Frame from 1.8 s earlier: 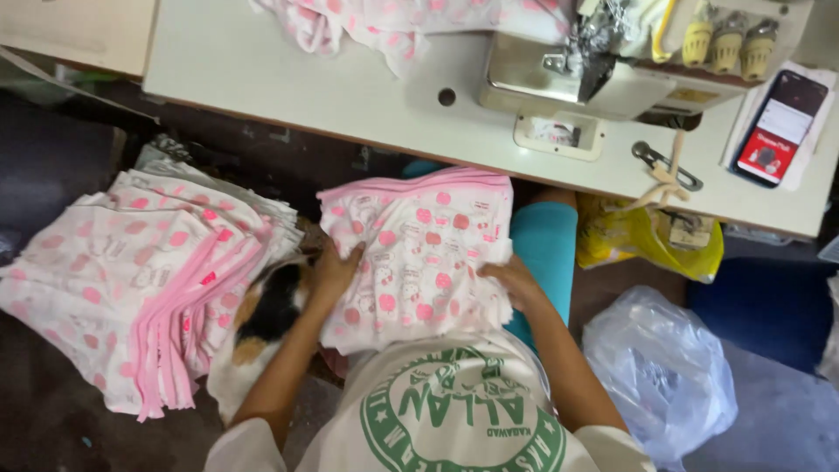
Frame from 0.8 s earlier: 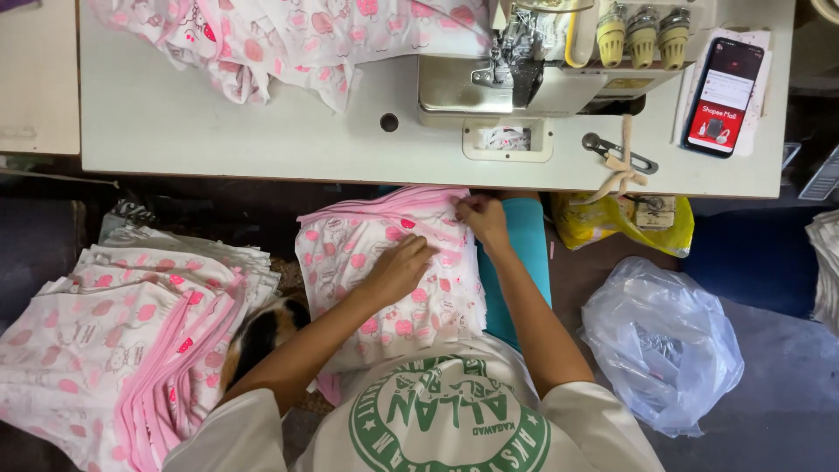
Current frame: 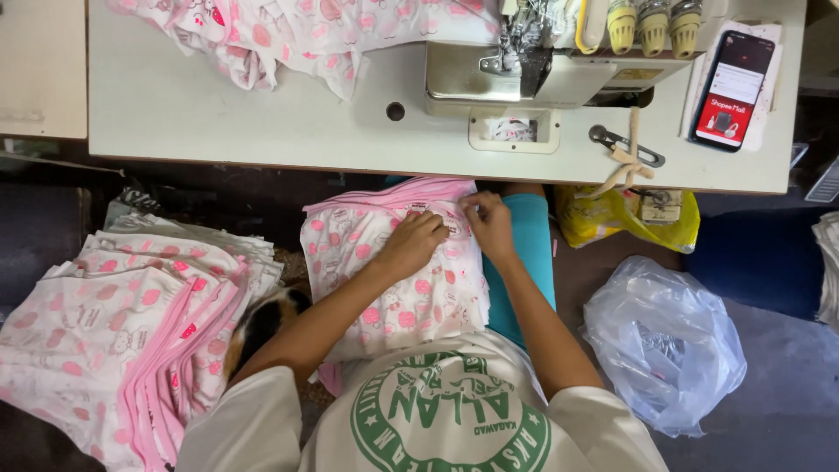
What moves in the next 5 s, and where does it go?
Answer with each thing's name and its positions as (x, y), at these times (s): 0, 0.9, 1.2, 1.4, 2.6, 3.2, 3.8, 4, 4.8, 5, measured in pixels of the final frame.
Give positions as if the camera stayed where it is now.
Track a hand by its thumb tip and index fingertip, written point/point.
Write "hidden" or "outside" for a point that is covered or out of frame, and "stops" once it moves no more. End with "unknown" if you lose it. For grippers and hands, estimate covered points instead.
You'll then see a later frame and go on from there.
white fabric piece with pink print and trim: (399, 273) (396, 279) (401, 272) (399, 269) (414, 259) (354, 237) (443, 209) (470, 220) (407, 167) (409, 161)
left hand: (442, 237)/(444, 238) (434, 208)/(434, 199) (435, 173)/(432, 166) (429, 170)/(423, 166) (397, 304)/(344, 297) (294, 200)/(249, 182) (313, 147)/(298, 133) (342, 149)/(334, 133) (486, 83)/(482, 83) (519, 117)/(520, 110)
right hand: (464, 207)/(461, 202) (443, 210)/(439, 203) (456, 227)/(457, 238) (445, 273)/(456, 270) (496, 270)/(485, 269) (429, 260)/(436, 239) (567, 252)/(578, 253) (589, 254)/(603, 258) (476, 138)/(478, 134) (499, 140)/(495, 148)

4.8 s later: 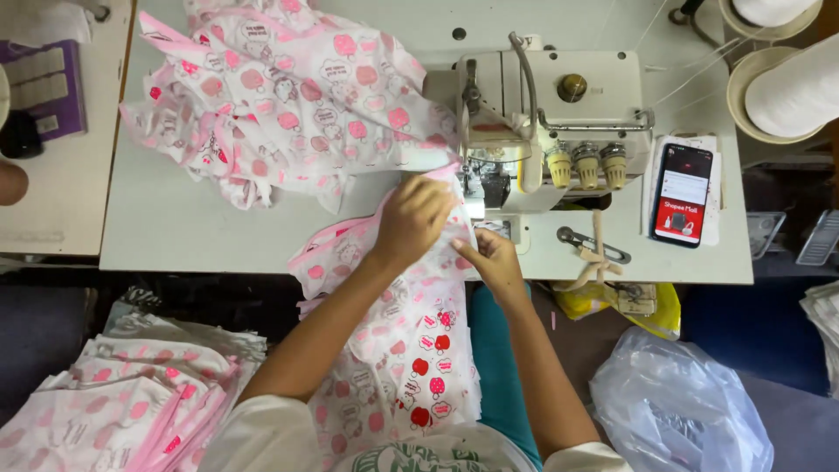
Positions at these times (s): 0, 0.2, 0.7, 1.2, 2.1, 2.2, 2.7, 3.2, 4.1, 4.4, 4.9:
white fabric piece with pink print and trim: (391, 269) (393, 263) (398, 257) (411, 253) (381, 201) (388, 195) (377, 144) (362, 132) (318, 174) stops
white fabric piece with pink print and trim: (406, 370) (406, 370) (406, 370) (406, 370) (406, 370) (406, 370) (406, 370) (406, 370) (389, 364) (392, 365) (396, 374)
left hand: (454, 201)/(450, 201) (484, 233)/(485, 226) (462, 221)/(464, 201) (443, 170)/(448, 158) (459, 199)/(446, 163) (452, 180)/(443, 144) (443, 129)/(435, 85) (377, 91)/(363, 70) (426, 295)/(427, 277) (424, 296)/(426, 292) (423, 323)/(422, 317)
right hand: (450, 245)/(452, 240) (473, 244)/(470, 251) (476, 251)/(473, 249) (473, 250)/(471, 255) (466, 268)/(470, 271) (469, 251)/(474, 253) (473, 210)/(484, 239) (496, 246)/(506, 279) (428, 386)/(420, 373) (460, 405)/(447, 401) (429, 292)/(435, 286)

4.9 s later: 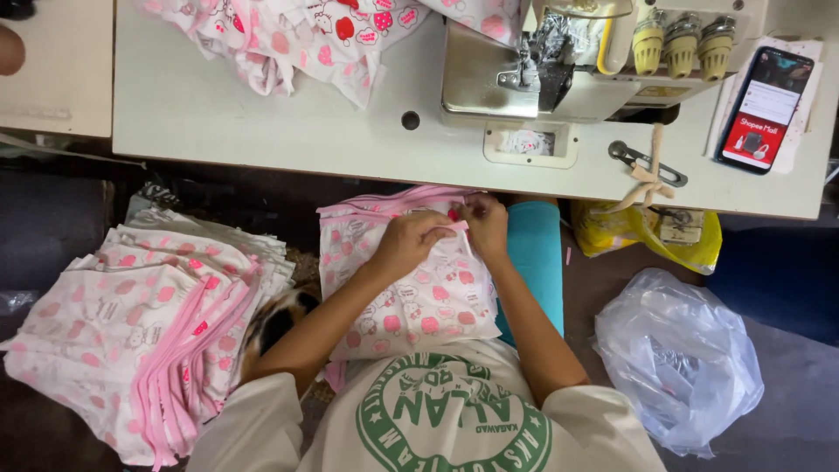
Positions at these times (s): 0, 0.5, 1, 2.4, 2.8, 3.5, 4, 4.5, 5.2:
white fabric piece with pink print and trim: (414, 286) (409, 290) (344, 395) (434, 164) (443, 153) (453, 135) (416, 109) (422, 107) outside
left hand: (451, 232)/(451, 226) (438, 210)/(433, 201) (313, 271)/(299, 276) (529, 128)/(532, 111) (526, 112)/(531, 83) (464, 95)/(443, 68) (500, 124)/(510, 97) (501, 123)/(497, 85) outside
right hand: (456, 206)/(463, 201) (451, 239)/(450, 237) (449, 345)/(456, 330) (509, 155)/(509, 163) (531, 148)/(528, 147) (503, 136)/(502, 143) (484, 182)/(488, 190) (498, 209)/(495, 219) (527, 101)/(536, 145)

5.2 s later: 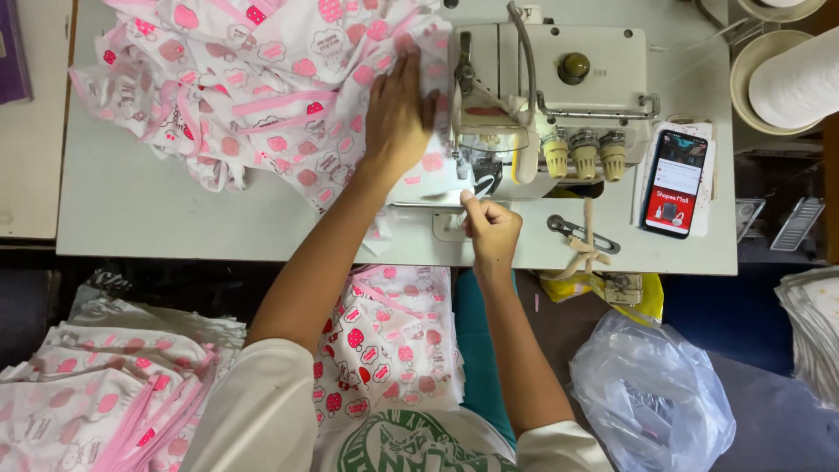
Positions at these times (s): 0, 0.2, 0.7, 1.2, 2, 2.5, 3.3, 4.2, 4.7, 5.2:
white fabric piece with pink print and trim: (361, 118) (358, 113) (305, 83) stops
white fabric piece with pink print and trim: (388, 341) (388, 341) (388, 341) (373, 350) (372, 369) (370, 383) outside (388, 410) (366, 307) (367, 260)
left hand: (435, 88)/(414, 50) (401, 79)/(380, 42) (278, 89)/(253, 83) (415, 289)/(419, 269) (426, 324)/(425, 323) (412, 299)/(409, 292) (2, 458)/outside (268, 340)/(259, 322) (424, 169)/(414, 152) (453, 218)/(451, 194)
right hand: (465, 195)/(477, 233) (471, 213)/(480, 251) (505, 306)/(507, 333) (452, 316)/(449, 313) (431, 284)/(435, 278) (418, 319)/(421, 309) outside (508, 435)/(520, 441) (465, 307)/(480, 288) (462, 240)/(462, 240)

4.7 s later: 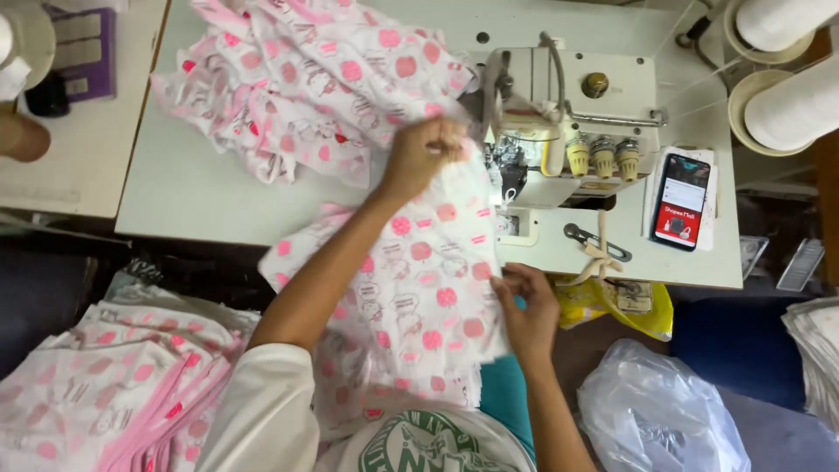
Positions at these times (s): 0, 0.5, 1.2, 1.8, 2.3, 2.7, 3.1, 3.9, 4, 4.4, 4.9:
white fabric piece with pink print and trim: (406, 275) (410, 233) (425, 219) (407, 198) (418, 163) (418, 112) (395, 114) (390, 155) stops
left hand: (466, 154)/(459, 140) (486, 204)/(485, 182) (435, 193)/(416, 167) (472, 212)/(475, 189) (472, 154)/(468, 116) (462, 93)/(447, 61) (402, 90)/(398, 33) (424, 290)/(426, 290) (433, 287)/(438, 264) (437, 279)/(435, 277) (455, 320)/(454, 315)
right hand: (493, 282)/(508, 266) (490, 229)/(489, 229) (477, 217)/(481, 219) (465, 275)/(464, 278) (484, 222)/(480, 232) (492, 190)/(503, 227) (524, 258)/(528, 291) (500, 299)/(505, 320) (489, 311)/(495, 324) (474, 292)/(470, 288) (458, 289)/(457, 283)

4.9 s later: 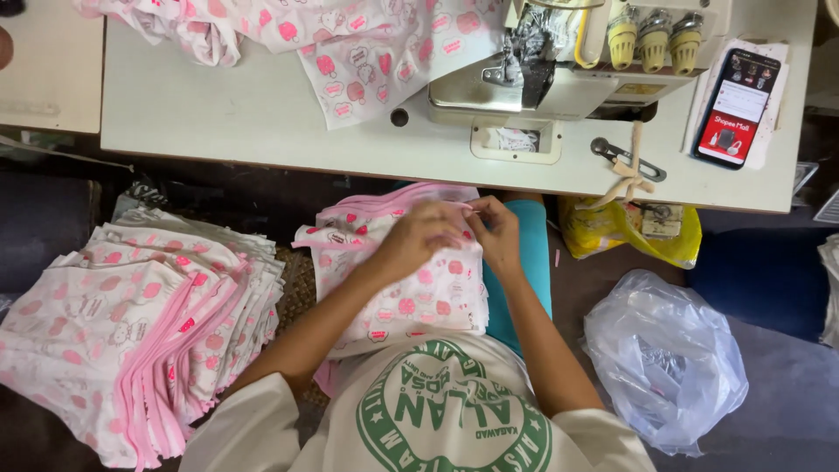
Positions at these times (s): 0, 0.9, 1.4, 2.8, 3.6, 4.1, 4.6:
white fabric piece with pink print and trim: (400, 275) (399, 278) (393, 277) (401, 273) (171, 365) (336, 356) (380, 256)
left hand: (460, 244)/(459, 239) (442, 252)/(442, 252) (421, 291)/(427, 291) (414, 181)/(409, 178) (14, 258)/outside (212, 181)/(197, 185) (311, 180)/(302, 166)
right hand: (466, 213)/(465, 206) (472, 214)/(460, 196) (467, 210)/(459, 193) (440, 291)/(451, 286) (400, 335)/(415, 320) (499, 316)/(515, 318) (554, 285)/(568, 285)

